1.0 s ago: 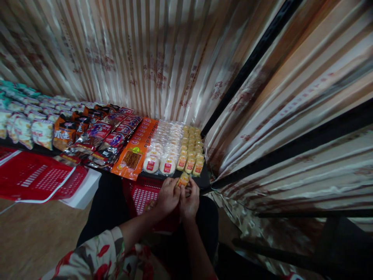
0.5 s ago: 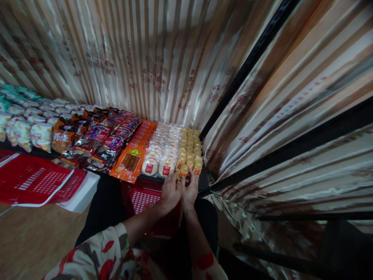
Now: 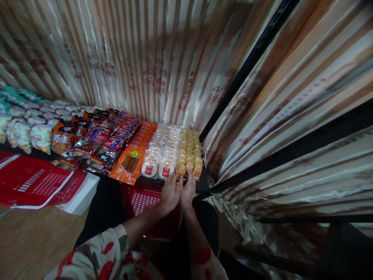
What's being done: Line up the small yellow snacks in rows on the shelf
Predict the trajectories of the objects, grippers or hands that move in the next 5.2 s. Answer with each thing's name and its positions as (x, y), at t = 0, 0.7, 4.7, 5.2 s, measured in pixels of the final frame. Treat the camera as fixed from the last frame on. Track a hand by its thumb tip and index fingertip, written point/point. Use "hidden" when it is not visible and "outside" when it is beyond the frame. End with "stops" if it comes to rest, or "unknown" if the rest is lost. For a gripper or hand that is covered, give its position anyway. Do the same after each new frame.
right hand: (183, 178)/(186, 169) (181, 184)/(182, 175) (160, 203)/(159, 199) (163, 201)/(162, 199)

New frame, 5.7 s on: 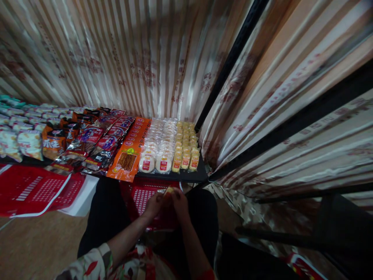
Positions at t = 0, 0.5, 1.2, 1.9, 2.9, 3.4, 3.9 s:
small yellow snack packet: (168, 191) (175, 189) (170, 189) (183, 182) (187, 165) stops
left hand: (166, 197)/(164, 197) (169, 194)/(169, 190) (168, 191)/(171, 186) (177, 183)/(179, 174) (179, 187)/(185, 176) stops
right hand: (172, 191)/(171, 189) (182, 188)/(182, 184) (176, 195)/(174, 186) (183, 186)/(186, 179) (186, 167)/(192, 165) (188, 173)/(191, 167) (188, 174)/(187, 171)

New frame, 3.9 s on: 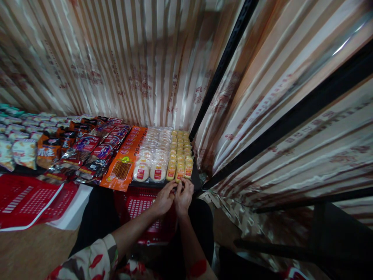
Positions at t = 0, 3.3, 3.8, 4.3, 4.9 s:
small yellow snack packet: hidden hidden (149, 206) (152, 205) (156, 203)
left hand: (171, 195)/(179, 187) (150, 212)/(151, 211) (146, 207)/(148, 202) (149, 201)/(149, 199) (151, 198)/(152, 194)
right hand: (182, 183)/(180, 179) (155, 208)/(155, 209) (157, 207)/(155, 208) unknown

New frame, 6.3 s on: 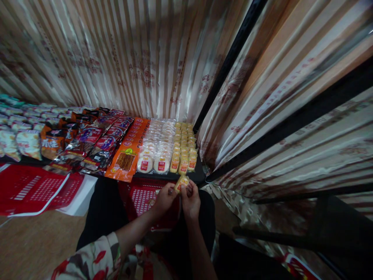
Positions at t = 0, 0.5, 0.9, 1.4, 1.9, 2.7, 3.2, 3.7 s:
small yellow snack packet: (182, 184) (192, 179) (195, 175) (193, 168) stops
left hand: (177, 191)/(178, 190) (182, 187)/(187, 182) (182, 189)/(186, 177) (181, 186)/(184, 175) (180, 186)/(185, 176) (179, 187)/(184, 179) (177, 187)/(182, 184) (163, 197)/(164, 198)
right hand: (184, 185)/(188, 181) (186, 183)/(194, 178) (190, 178)/(201, 172) (191, 172)/(201, 166) (189, 172)/(198, 166) (188, 173)/(197, 166) (189, 176)/(198, 169) (174, 191)/(173, 186)

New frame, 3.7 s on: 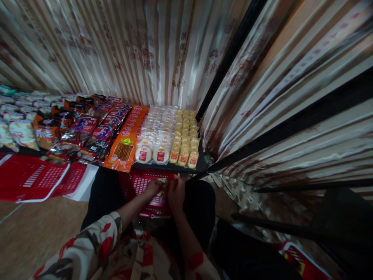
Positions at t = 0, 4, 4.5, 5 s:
left hand: (163, 186)/(164, 188) (152, 185)/(151, 185) (151, 186)/(149, 183) (148, 190)/(147, 187)
right hand: (174, 182)/(173, 177) (155, 186)/(155, 184) (152, 192)/(152, 190) (150, 196)/(150, 193)

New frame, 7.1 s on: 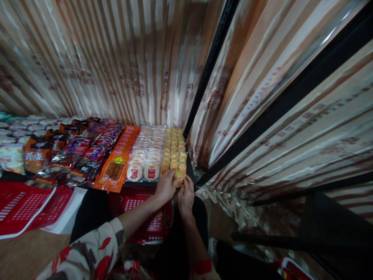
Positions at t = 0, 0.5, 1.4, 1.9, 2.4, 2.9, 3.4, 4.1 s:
small yellow snack packet: (179, 177) (181, 175) (182, 173) (180, 162) (185, 141) (189, 131) (191, 133) (190, 137)
left hand: (177, 179)/(178, 173) (179, 179)/(180, 174) (181, 177)/(181, 174) (178, 163)/(177, 154) (184, 142)/(185, 135) (187, 131)/(189, 126) (189, 133)/(191, 131) (187, 136)/(192, 133)
right hand: (184, 185)/(182, 176) (185, 184)/(182, 176) (182, 186)/(188, 176) (182, 182)/(188, 173) (187, 161)/(191, 157) (182, 156)/(187, 151) stops

